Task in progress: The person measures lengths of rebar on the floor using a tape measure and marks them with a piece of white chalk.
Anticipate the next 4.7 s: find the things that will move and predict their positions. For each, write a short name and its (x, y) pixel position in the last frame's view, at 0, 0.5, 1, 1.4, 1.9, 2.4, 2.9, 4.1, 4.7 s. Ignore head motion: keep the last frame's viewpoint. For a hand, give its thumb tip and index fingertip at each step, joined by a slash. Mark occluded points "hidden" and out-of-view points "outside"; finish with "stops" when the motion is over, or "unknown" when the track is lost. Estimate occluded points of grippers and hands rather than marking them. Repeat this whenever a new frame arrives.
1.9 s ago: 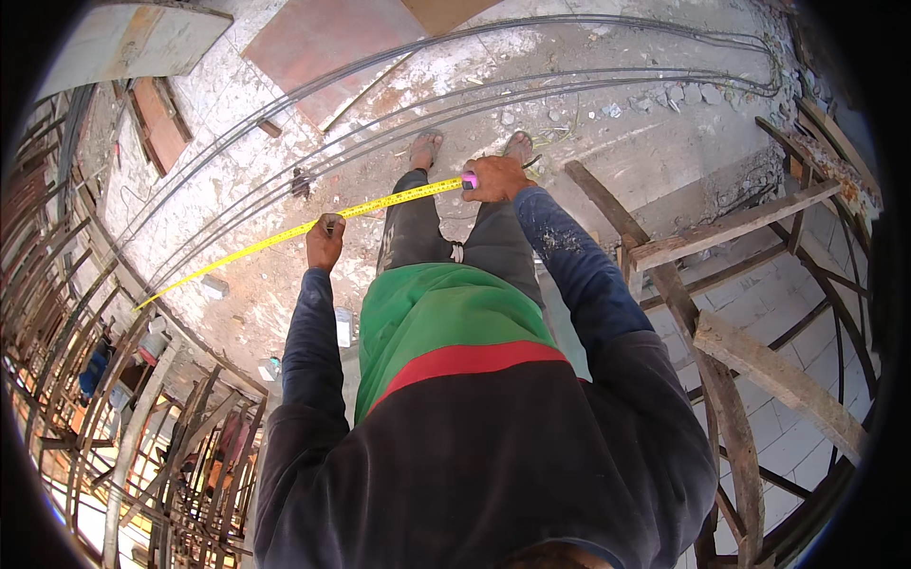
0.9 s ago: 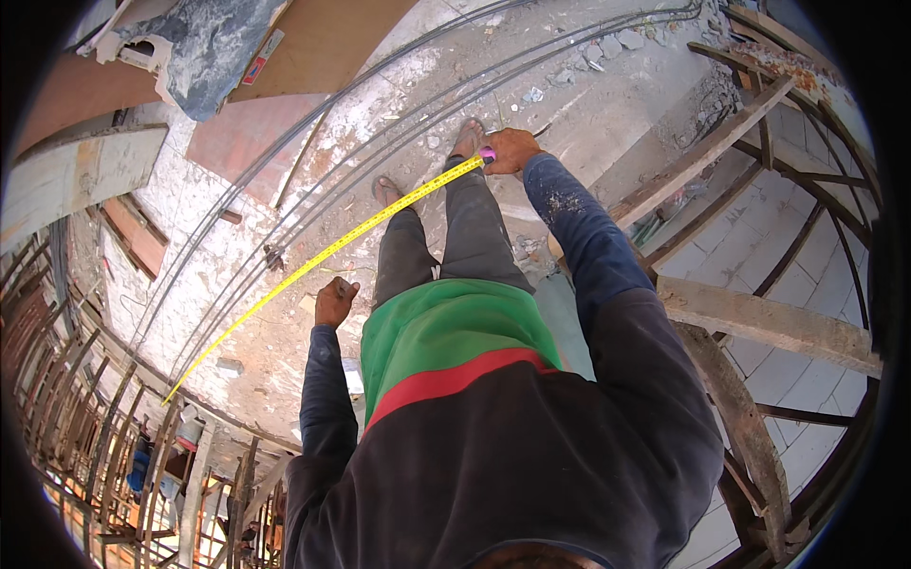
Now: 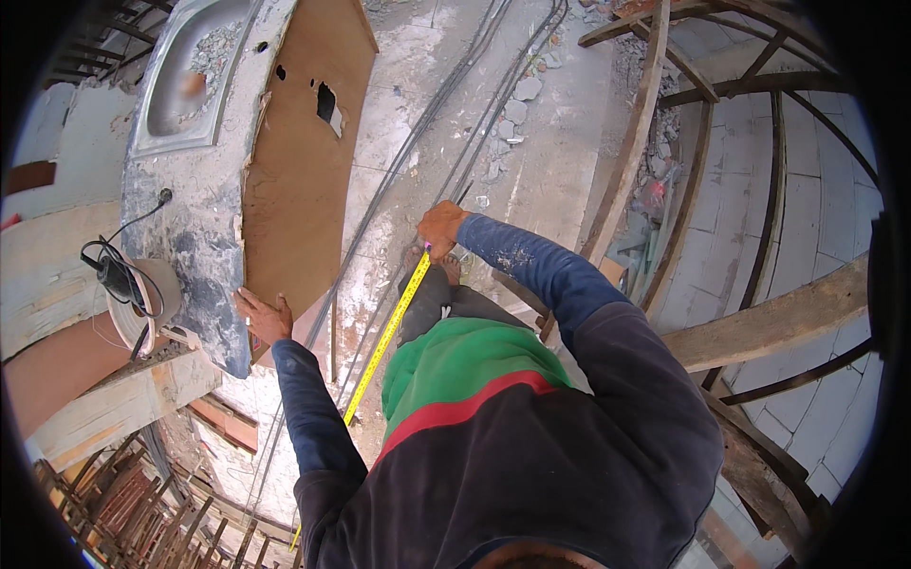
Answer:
teal and pink tape measure with yellow blade: (430, 249) (443, 196) (435, 197) (431, 193) (448, 171) (471, 121) (477, 117) (450, 109) (482, 127)
small piece of white chalk: (290, 344) (253, 318) (252, 324) (249, 278) (251, 220) (257, 162) (294, 145) hidden (564, 56)
left hand: (279, 295)/(239, 285) (283, 286)/(236, 289) (284, 291)/(241, 295) (277, 285)/(239, 293) (283, 142)/(245, 129) (298, 137)/(249, 129) (316, 105)/(281, 123) (564, 68)/(576, 76) (557, 54)/(564, 57)
right hand: (440, 260)/(441, 242) (456, 208)/(456, 190) (449, 207)/(444, 191) (443, 202)/(439, 185) (457, 176)/(455, 166) (480, 127)/(469, 124) (482, 123)/(467, 126) (440, 121)/(442, 125) (475, 141)/(466, 143)

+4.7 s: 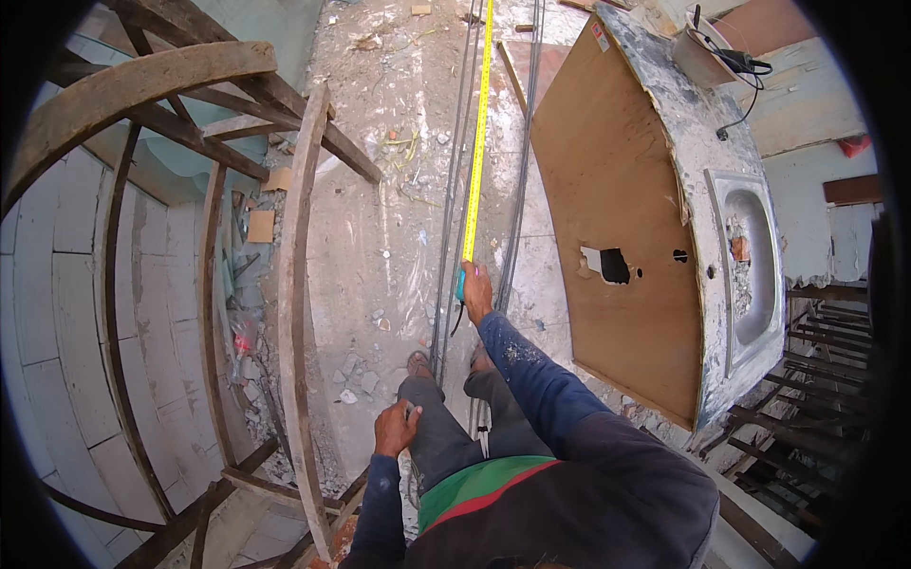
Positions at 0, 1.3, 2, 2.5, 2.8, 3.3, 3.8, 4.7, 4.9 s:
teal and pink tape measure with yellow blade: (463, 284) (436, 323) (441, 330) (437, 339) (437, 339) (437, 338) (441, 341) (438, 366) (432, 366)
small piece of white chalk: (408, 411) hidden (433, 317) (417, 333) (406, 343) (388, 360) (429, 340) hidden hidden
left hand: (419, 408)/(408, 410) (432, 311)/(433, 305) (436, 319)/(437, 314) (418, 336)/(415, 333) (386, 362)/(378, 359) (392, 361)/(389, 357) (430, 340)/(431, 329) (437, 363)/(434, 355) (436, 363)/(435, 356)
right hand: (465, 261)/(470, 262) (431, 319)/(442, 317) (436, 327)/(446, 324) (432, 336)/(443, 333) (429, 336)/(440, 332) (430, 334)/(442, 331) (438, 334)/(447, 330) (434, 363)/(439, 356) (432, 363)/(436, 356)

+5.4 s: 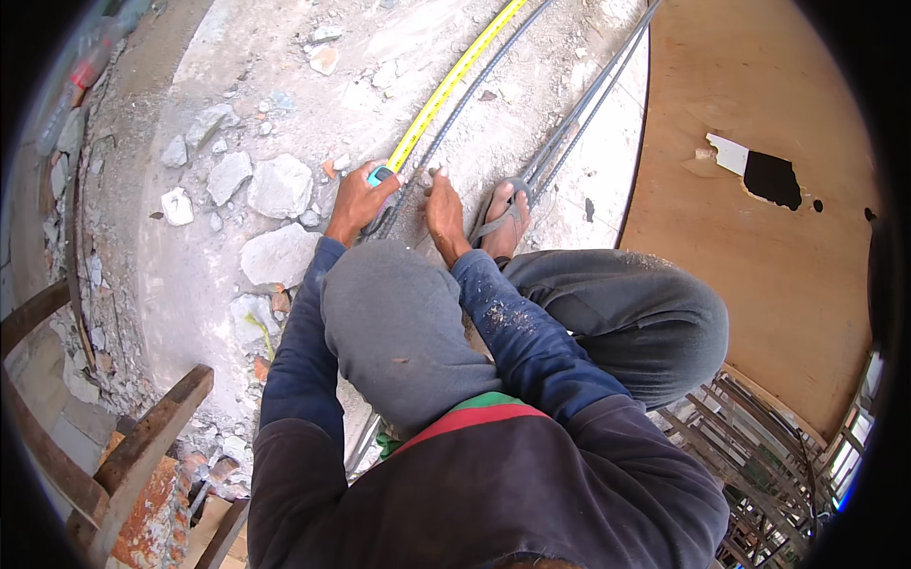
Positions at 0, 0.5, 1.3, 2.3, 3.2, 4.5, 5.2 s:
teal and pink tape measure with yellow blade: (380, 176) (371, 176) (370, 191) (375, 197) (372, 197) (379, 200) (382, 196)
small piece of white chalk: (433, 172) hidden hidden hidden (388, 84) (465, 53) (454, 70)
left hand: (402, 176)/(391, 170) (392, 175)/(382, 159) (385, 185)/(379, 167) (392, 202)/(383, 177) (385, 203)/(378, 178) (395, 205)/(384, 178) (396, 200)/(384, 175)
right hand: (443, 169)/(430, 180) (608, 36)/(582, 24) (525, 119)/(528, 117) (473, 68)/(477, 64) (397, 99)/(396, 90) (466, 51)/(462, 47) (458, 67)/(454, 63)

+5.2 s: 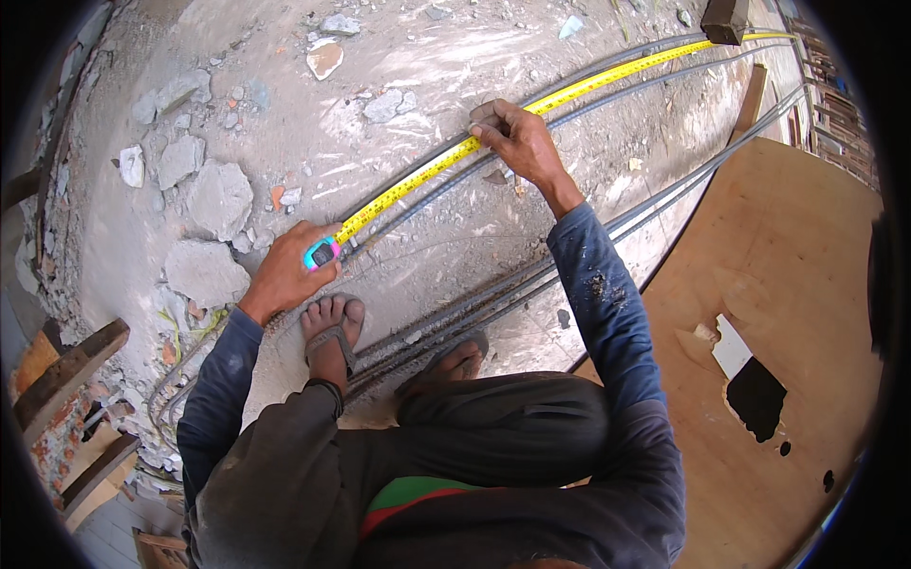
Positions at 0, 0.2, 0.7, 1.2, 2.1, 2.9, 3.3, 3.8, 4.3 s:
teal and pink tape measure with yellow blade: (322, 253) (324, 254) (322, 253) (324, 255) (328, 257) (334, 262) (339, 271) stops
small piece of white chalk: (475, 128) (477, 122) (515, 97) (455, 141) (453, 149) (461, 145) hidden hidden hidden
right hand: (481, 128)/(481, 119) (479, 125)/(480, 115) (516, 97)/(518, 93) (457, 139)/(457, 133) (458, 151)/(461, 149) (466, 152)/(466, 144) (463, 165)/(468, 159) stops

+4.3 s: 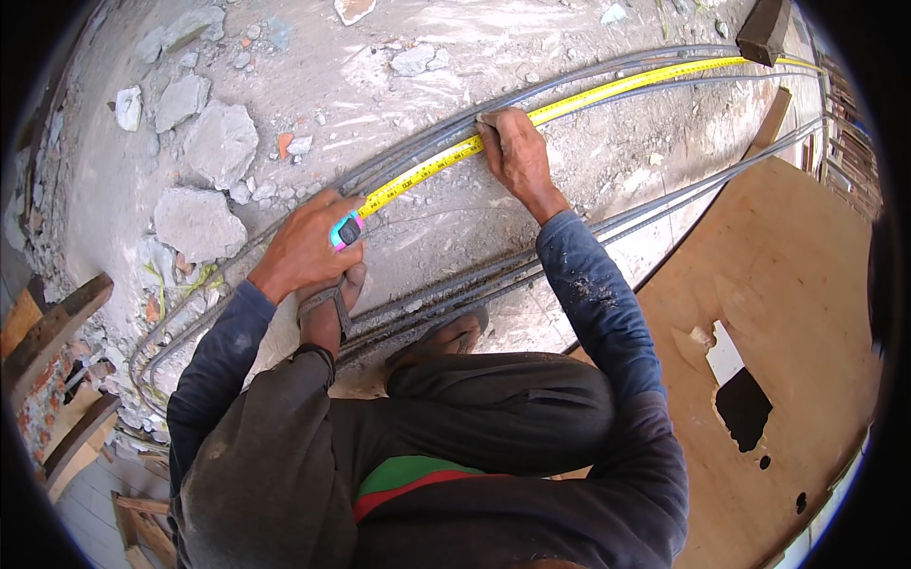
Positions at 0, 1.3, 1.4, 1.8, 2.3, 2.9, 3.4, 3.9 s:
teal and pink tape measure with yellow blade: (347, 230) (345, 236) (343, 235) (352, 245) (374, 259) (469, 257) (490, 255) (469, 266)
left hand: (356, 244)/(361, 200) (354, 248)/(361, 212) (353, 248)/(360, 213) (363, 258)/(368, 227) (385, 275)/(388, 240) (481, 279)/(481, 227) (503, 277)/(502, 239) (484, 287)/(482, 256)
right hand: (487, 129)/(492, 123) (577, 87)/(561, 119) (578, 88)/(569, 119) (587, 103)/(574, 116) (608, 142)/(596, 149) (698, 141)/(686, 143) (679, 131)/(666, 137) (673, 135)/(660, 140)

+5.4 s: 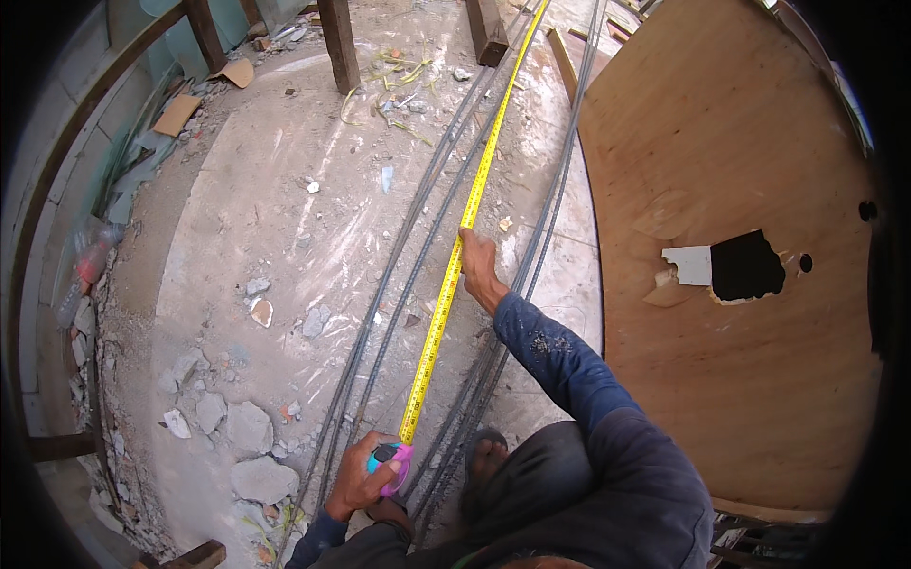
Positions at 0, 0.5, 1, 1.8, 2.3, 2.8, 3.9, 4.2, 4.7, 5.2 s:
teal and pink tape measure with yellow blade: (390, 462) (385, 411) (397, 403) (370, 381) (362, 374) (341, 361) (345, 366) stops
long bent steel rebar: (421, 260) (421, 260) (421, 260) (421, 260) (430, 230) (466, 218) (438, 235) stops
left hand: (399, 458)/(392, 438) (404, 417)/(386, 397) (413, 410)/(403, 390) (387, 394)/(384, 360) (380, 383)/(371, 355) (358, 369)/(348, 343) (365, 375)/(354, 347) (365, 377)/(353, 349) stops
right hand: (463, 227)/(457, 244) (449, 207)/(442, 224) (470, 213)/(464, 229) (422, 239)/(437, 244) (422, 227)/(439, 234) (461, 213)/(463, 219) (436, 233)/(446, 239) stops

